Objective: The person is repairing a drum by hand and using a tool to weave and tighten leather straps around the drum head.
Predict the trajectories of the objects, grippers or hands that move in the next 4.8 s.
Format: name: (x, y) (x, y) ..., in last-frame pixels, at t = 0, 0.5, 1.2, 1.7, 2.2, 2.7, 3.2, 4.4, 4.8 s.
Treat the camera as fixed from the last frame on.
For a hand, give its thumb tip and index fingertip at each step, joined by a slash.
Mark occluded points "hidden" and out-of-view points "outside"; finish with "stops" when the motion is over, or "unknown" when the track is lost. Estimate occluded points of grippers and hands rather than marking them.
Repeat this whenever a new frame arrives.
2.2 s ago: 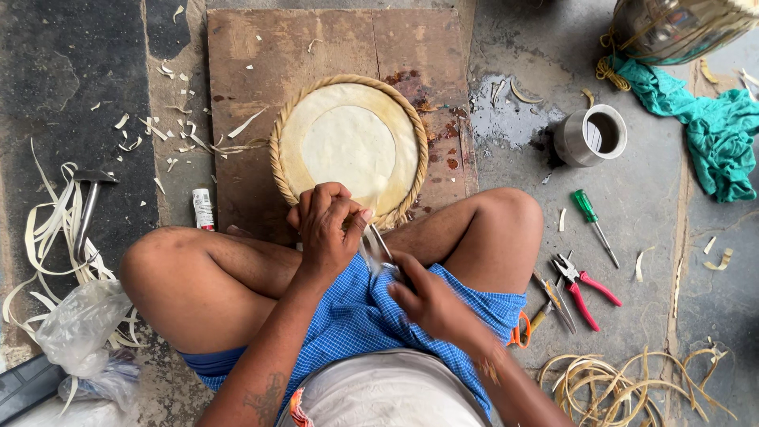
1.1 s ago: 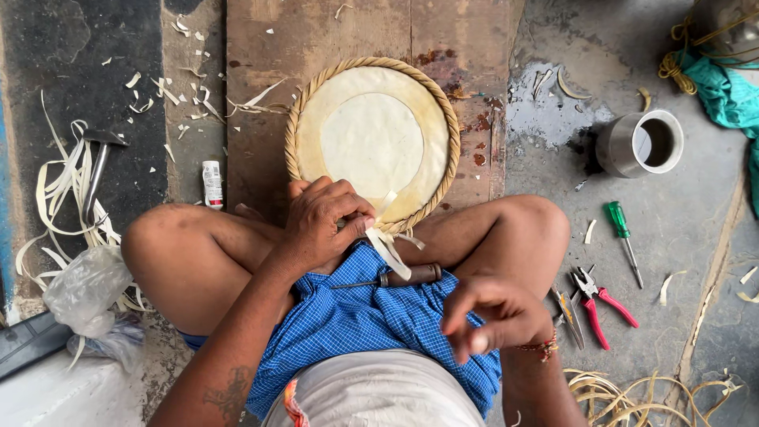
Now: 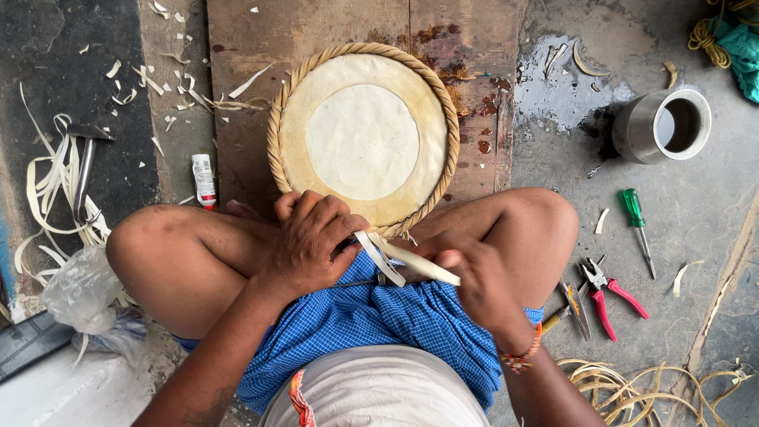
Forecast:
drum with cream skin head and braided rim: (363, 140) (363, 140) (361, 125) (373, 113) (376, 107) (373, 99) (363, 102) (364, 97) (352, 86)
awl with dark wooden handle: (381, 280) (381, 280) (370, 290) (454, 268) (457, 242) (432, 203) (438, 214) (459, 203) (425, 186)
long cream leather strap: (420, 263) (429, 298) (425, 170) (468, 36) (499, 70) (507, 72) (484, 40) (526, 42) (497, 12)
left hand: (358, 246)/(364, 226) (364, 238)/(364, 228) (382, 202)/(361, 209) (392, 145)/(383, 138) (402, 146)/(392, 139) (418, 169)/(393, 136) (435, 173)/(396, 131) (424, 157)/(389, 130) (389, 124)/(369, 105)
right hand: (443, 253)/(420, 255) (396, 257)/(386, 271) (392, 300)/(380, 280) (445, 314)/(467, 270) (461, 283)/(455, 238) (471, 259)/(437, 207) (459, 258)/(440, 205) (470, 228)/(474, 174) (434, 206)/(442, 154)

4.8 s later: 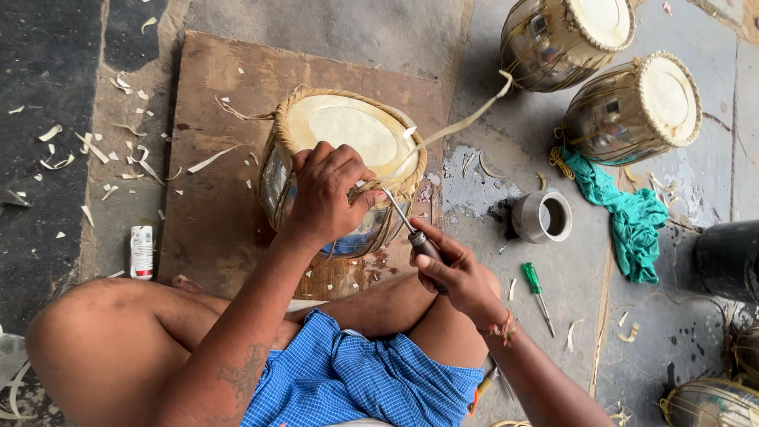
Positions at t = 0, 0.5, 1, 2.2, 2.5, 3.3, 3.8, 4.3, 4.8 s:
drum with cream skin head and braided rim: (342, 166) (343, 187) (342, 219) (355, 227) stops
awl with dark wooden handle: (419, 241) (408, 298) (391, 387) outside outside outside outside outside (380, 357)
long cream leather strap: (460, 123) (403, 143) (408, 230) (457, 284) (457, 284) (466, 310) (453, 329) (449, 347) (449, 347)
short cream leather strap: hidden hidden hidden (373, 303) (371, 303) (361, 261) stops
left hand: (384, 194)/(367, 179) (376, 213)/(362, 202) (369, 288)/(370, 281) (397, 356)/(388, 330) (391, 363)/(387, 350) (370, 305)/(367, 296) (367, 302)/(365, 298) (374, 304)/(364, 298) (374, 306)/(364, 298)
right hand: (415, 261)/(414, 221) (384, 301)/(373, 242) (379, 337)/(395, 300) (400, 346)/(397, 338) (394, 356)/(404, 321) (406, 330)/(404, 304) (405, 333)/(399, 309) (410, 380)/(415, 368) (367, 356)/(379, 323)

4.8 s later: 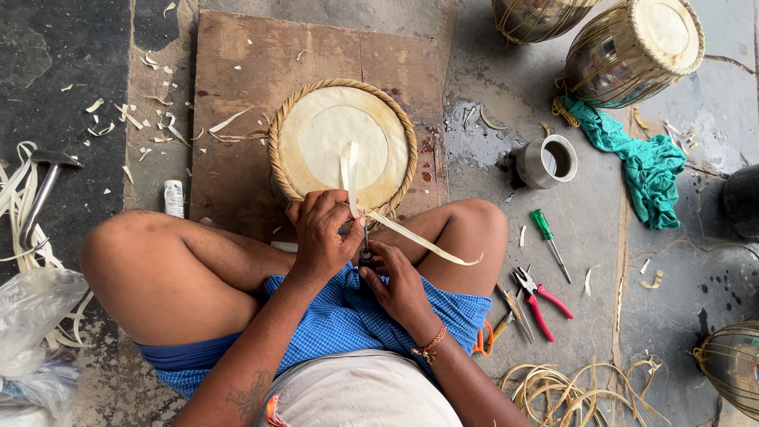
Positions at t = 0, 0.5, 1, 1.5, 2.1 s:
awl with dark wooden handle: (366, 257) (364, 260) (364, 260) (365, 256) (358, 313)
long cream leather strap: (425, 243) (437, 211) (422, 204) (422, 227) (432, 190)
short cream leather strap: (349, 176) (345, 172) (345, 170) (353, 162) (366, 140)
left hand: (361, 219)/(353, 214) (358, 212)/(349, 209) (362, 211)/(351, 213) (372, 215)/(360, 192) (359, 188)/(363, 174)
right hand: (360, 269)/(369, 241) (371, 226)/(368, 215) (369, 224)/(370, 216) (354, 265)/(357, 232) (369, 319)/(360, 296)

